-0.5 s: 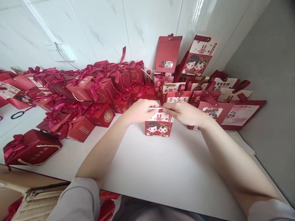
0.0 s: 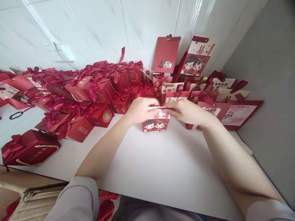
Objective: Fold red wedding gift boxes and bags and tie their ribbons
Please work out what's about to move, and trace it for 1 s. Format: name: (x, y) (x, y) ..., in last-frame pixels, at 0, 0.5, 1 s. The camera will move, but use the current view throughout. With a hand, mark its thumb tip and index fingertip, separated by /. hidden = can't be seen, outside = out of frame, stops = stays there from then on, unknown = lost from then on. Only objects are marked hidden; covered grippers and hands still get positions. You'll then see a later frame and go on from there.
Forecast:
left hand: (159, 110)/(158, 110) (157, 112)/(152, 114) (158, 113)/(147, 114)
right hand: (164, 111)/(165, 116) (167, 110)/(171, 115) (167, 112)/(172, 116)

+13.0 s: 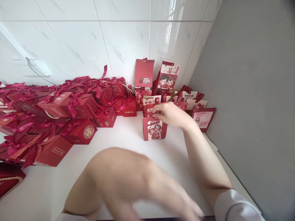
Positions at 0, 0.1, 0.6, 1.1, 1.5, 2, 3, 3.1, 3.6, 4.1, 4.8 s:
red gift bag with robed bride and groom panel: (154, 128) (150, 125) (147, 131) (146, 131) (147, 130) (145, 130) (137, 121) (137, 119) (146, 107) (150, 102) (155, 96)
left hand: outside/(191, 214) (153, 160)/(162, 152) (140, 127)/(134, 129) (139, 123)/(136, 126) (139, 123)/(136, 127) (137, 121)/(136, 124) (134, 116)/(136, 111) (133, 110)/(134, 106) (135, 97)/(138, 103) (138, 95)/(136, 109) (138, 95)/(138, 103)
right hand: (155, 115)/(154, 118) (152, 115)/(150, 118) (151, 114)/(149, 115) (146, 117)/(140, 117) (159, 118)/(156, 118) (160, 121)/(157, 119) unknown

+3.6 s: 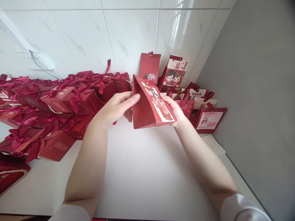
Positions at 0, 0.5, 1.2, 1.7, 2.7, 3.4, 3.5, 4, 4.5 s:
red gift bag with robed bride and groom panel: (151, 104) (156, 99) (161, 93) (153, 99) (139, 111) (138, 116) (138, 117) (145, 111) (143, 108)
left hand: (141, 93)/(143, 100) (144, 91)/(140, 107) (144, 91)/(142, 100) (147, 97)/(149, 100) (135, 114)/(138, 110) (131, 127)/(138, 120) (130, 127)/(136, 120) (135, 102)/(134, 116) (140, 111)/(132, 117)
right hand: (159, 94)/(153, 99) (165, 89)/(151, 95) (174, 84)/(161, 87) (165, 90)/(158, 89) (147, 114)/(150, 120) (156, 107)/(163, 116) (154, 116)/(161, 119) (147, 110)/(153, 117) (146, 110)/(149, 116)

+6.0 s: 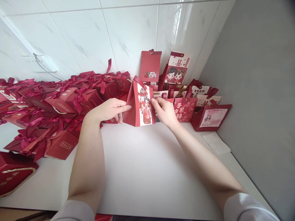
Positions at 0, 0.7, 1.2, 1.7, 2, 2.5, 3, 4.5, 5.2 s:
red gift bag with robed bride and groom panel: (140, 105) (142, 119) (141, 122) (137, 122) (137, 122) (137, 122) (137, 122) (145, 113) (134, 107)
left hand: (132, 108)/(124, 115) (133, 118)/(137, 111) (137, 115)/(138, 111) (136, 113)/(141, 113) (136, 113)/(142, 113) (136, 114)/(142, 113) (135, 113)/(142, 112) (138, 115)/(140, 111) (128, 99)/(124, 107)
right hand: (151, 99)/(158, 109) (151, 118)/(157, 122) (153, 113)/(158, 118) (146, 116)/(137, 112) (147, 116)/(136, 112) (147, 117)/(137, 112) (147, 119)/(140, 113) (159, 92)/(160, 96) (142, 120)/(144, 91)

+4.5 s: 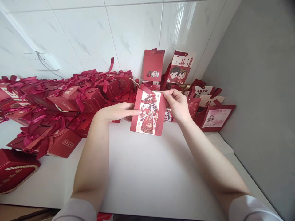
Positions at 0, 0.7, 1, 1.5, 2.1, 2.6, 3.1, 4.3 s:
red gift bag with robed bride and groom panel: (148, 112) (137, 106) (138, 110) (143, 105) (145, 109) (145, 113) stops
left hand: (141, 114)/(143, 110) (130, 98)/(127, 105) (130, 104)/(127, 108) (135, 119)/(135, 90) (140, 118)/(141, 102) (143, 125)/(145, 106) (135, 126)/(140, 108) (136, 128)/(140, 104)
right hand: (163, 91)/(164, 95) (146, 119)/(148, 90) (150, 121)/(146, 98) (152, 118)/(152, 100) (146, 125)/(147, 101) (147, 125)/(146, 106) stops

